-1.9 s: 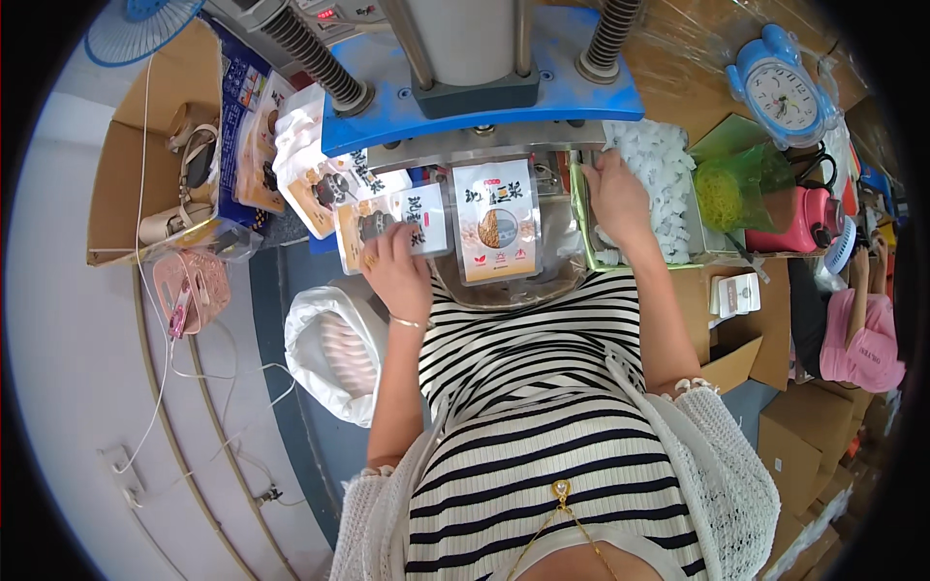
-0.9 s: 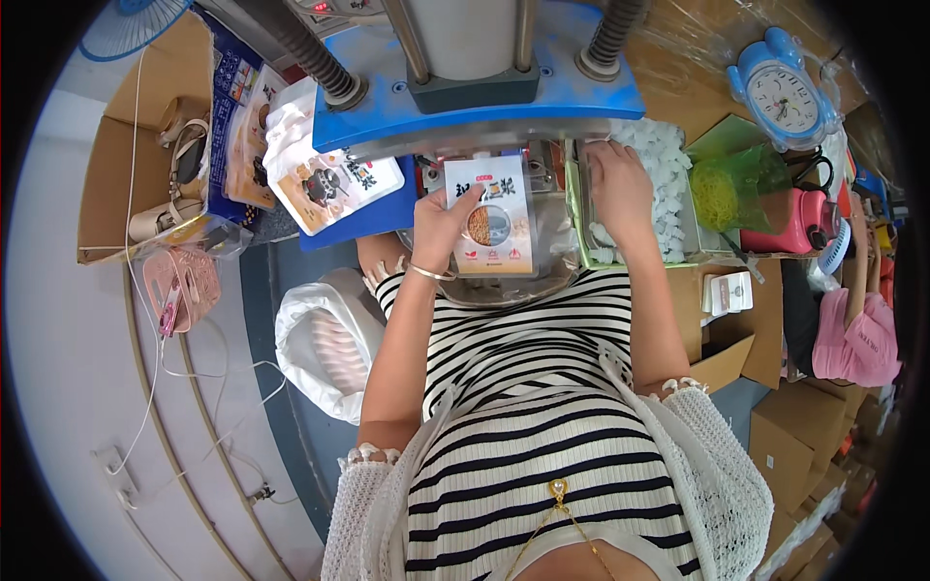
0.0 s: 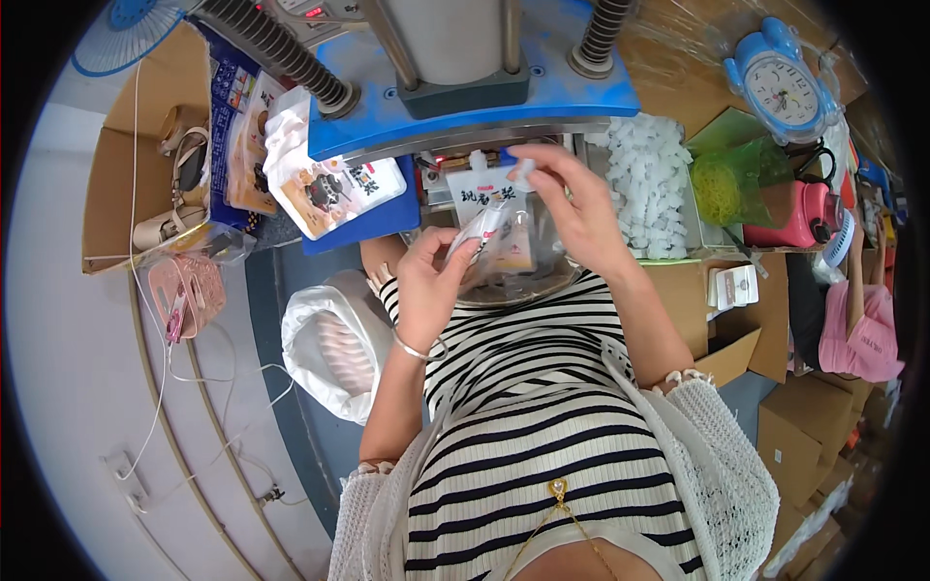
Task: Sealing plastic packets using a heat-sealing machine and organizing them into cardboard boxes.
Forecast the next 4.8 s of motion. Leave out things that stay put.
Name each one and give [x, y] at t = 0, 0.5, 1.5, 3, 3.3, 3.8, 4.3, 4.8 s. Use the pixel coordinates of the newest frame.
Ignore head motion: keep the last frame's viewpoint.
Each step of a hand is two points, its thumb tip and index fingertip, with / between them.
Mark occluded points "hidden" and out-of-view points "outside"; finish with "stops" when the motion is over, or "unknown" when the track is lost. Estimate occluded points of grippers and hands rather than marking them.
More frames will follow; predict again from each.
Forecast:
printed plastic pouch: [340, 190] [340, 190] [500, 255] [491, 221] hidden hidden hidden hidden
printed plastic pouch: hidden hidden [358, 187] [407, 218] [510, 257] [518, 250] [495, 214] [492, 221]
printed plastic pouch: hidden hidden hidden [358, 192] [358, 192] [358, 192] [358, 192] [387, 223]
white plastic spout: [522, 171] [484, 154] hidden hidden hidden hidden hidden hidden
white plastic spout: hidden hidden hidden [591, 168] [524, 175] [521, 191] hidden hidden
left hand: [470, 242]/[464, 244] [472, 196]/[477, 209] [489, 243]/[487, 251] [410, 239]/[398, 229] [505, 246]/[498, 249] [510, 239]/[514, 240] [476, 186]/[480, 192] [414, 233]/[403, 223]
right hand: [535, 174]/[521, 159] [575, 177]/[572, 157] [514, 194]/[501, 191] [589, 174]/[587, 161] [534, 171]/[521, 151] [527, 185]/[515, 169] [591, 158]/[590, 147] [600, 154]/[604, 143]

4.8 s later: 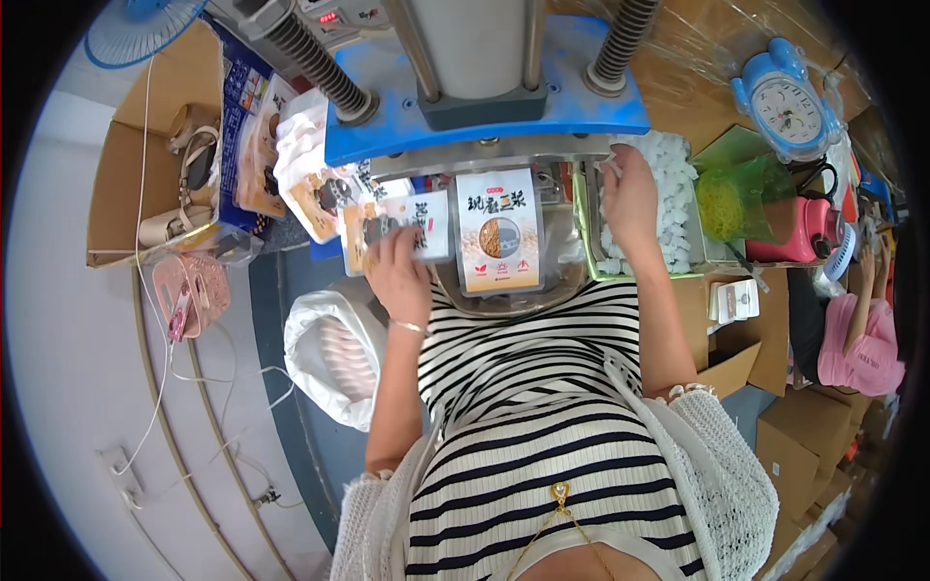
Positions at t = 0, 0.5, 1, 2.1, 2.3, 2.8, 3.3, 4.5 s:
printed plastic pouch: [394, 231] [506, 251] [496, 227] hidden hidden hidden hidden hidden
printed plastic pouch: [343, 192] [343, 192] [343, 192] [519, 271] [501, 238] [488, 225] [488, 225] hidden
printed plastic pouch: hidden hidden hidden [371, 198] [371, 198] [399, 232] [507, 257] [501, 217]
printed plastic pouch: hidden hidden hidden hidden hidden [346, 193] [346, 193] [485, 246]
white plastic spout: [609, 161] [519, 211] hidden hidden hidden hidden hidden hidden
white plastic spout: hidden hidden hidden [521, 205] [490, 168] [492, 177] [494, 187] hidden
white plastic spout: hidden hidden hidden hidden hidden [596, 173] [517, 192] hidden
left hand: [420, 241]/[409, 231] [502, 257]/[495, 255] [485, 204]/[486, 209] [503, 244]/[497, 259] [479, 208]/[479, 228] [415, 239]/[400, 233] [496, 251]/[494, 256] [478, 251]/[471, 251]
right hand: [603, 167]/[607, 157] [521, 206]/[516, 194] [594, 173]/[598, 162] [526, 202]/[515, 193] [576, 178]/[574, 164] [601, 183]/[597, 164] [523, 201]/[510, 177] [549, 201]/[536, 173]

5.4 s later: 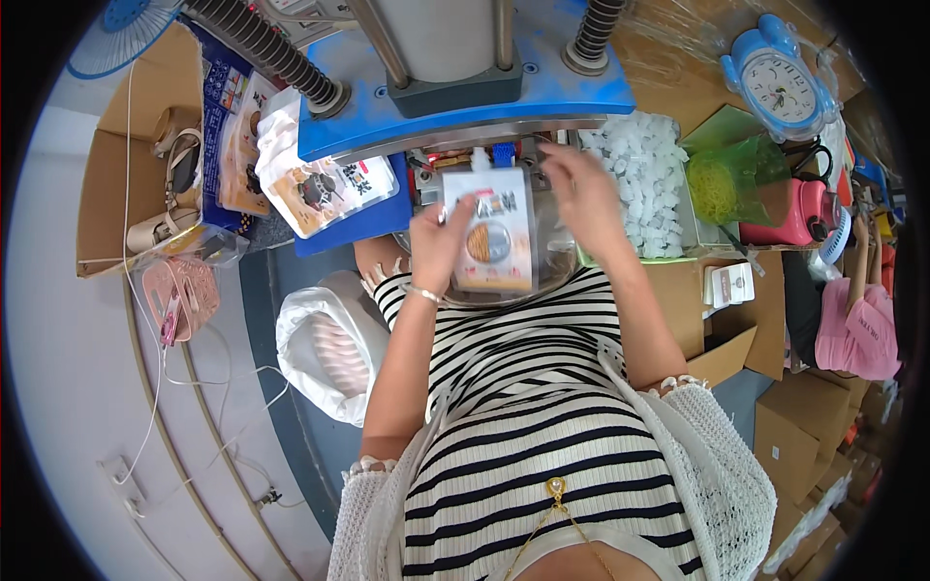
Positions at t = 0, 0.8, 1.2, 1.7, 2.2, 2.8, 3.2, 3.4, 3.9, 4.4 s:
printed plastic pouch: [334, 189] [443, 232] [503, 253] [481, 220] [481, 220] hidden hidden hidden hidden hidden
printed plastic pouch: hidden [324, 184] [324, 184] [324, 184] [406, 222] [495, 245] [484, 217] [484, 217] [484, 217] hidden
printed plastic pouch: hidden hidden hidden hidden [332, 187] [332, 187] [332, 187] [374, 205] [488, 234] [485, 222]
white plastic spout: hidden [536, 178] [504, 181] hidden hidden hidden hidden hidden hidden hidden
white plastic spout: hidden hidden hidden hidden [598, 162] [486, 171] [481, 169] [479, 167] [471, 164] hidden
white plastic spout: hidden hidden hidden hidden hidden hidden hidden hidden [520, 189] [474, 154]
left hand: [475, 200]/[480, 209] [434, 234]/[422, 235] [489, 225]/[492, 229] [402, 194]/[364, 185] [402, 235]/[394, 229] [481, 214]/[484, 221] [419, 183]/[392, 182] [415, 215]/[384, 201] [478, 246]/[469, 251] [466, 199]/[469, 210]
right hand: [555, 172]/[544, 152] [554, 177]/[541, 159] [522, 180]/[508, 165] [603, 182]/[596, 162] [598, 174]/[601, 158] [532, 183]/[531, 167] [590, 165]/[587, 151] [593, 156]/[589, 144] [537, 182]/[516, 176] [576, 161]/[570, 144]

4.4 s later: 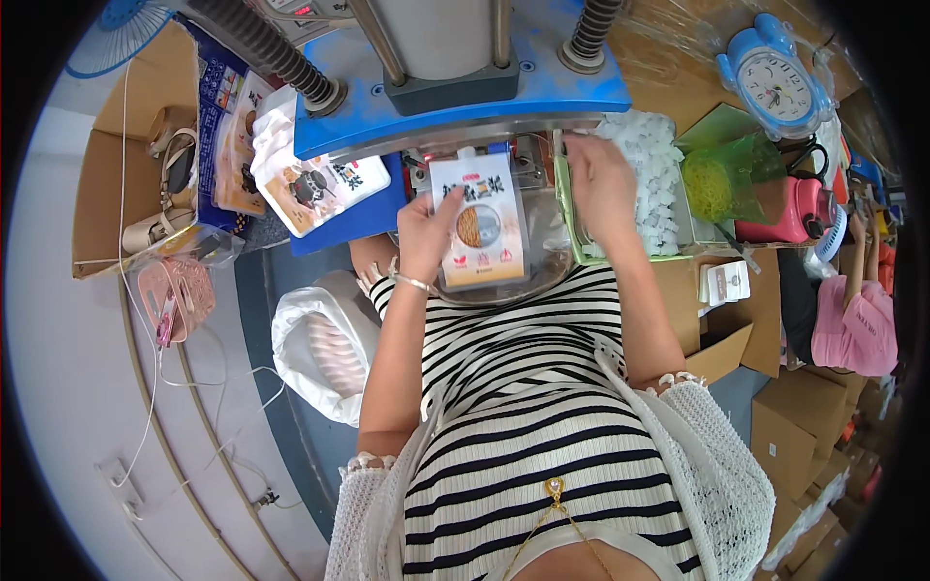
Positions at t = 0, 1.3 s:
printed plastic pouch: [324, 187] [489, 240]
left hand: [459, 198]/[462, 209] [487, 244]/[485, 252]
right hand: [569, 159]/[562, 142] [507, 182]/[498, 181]

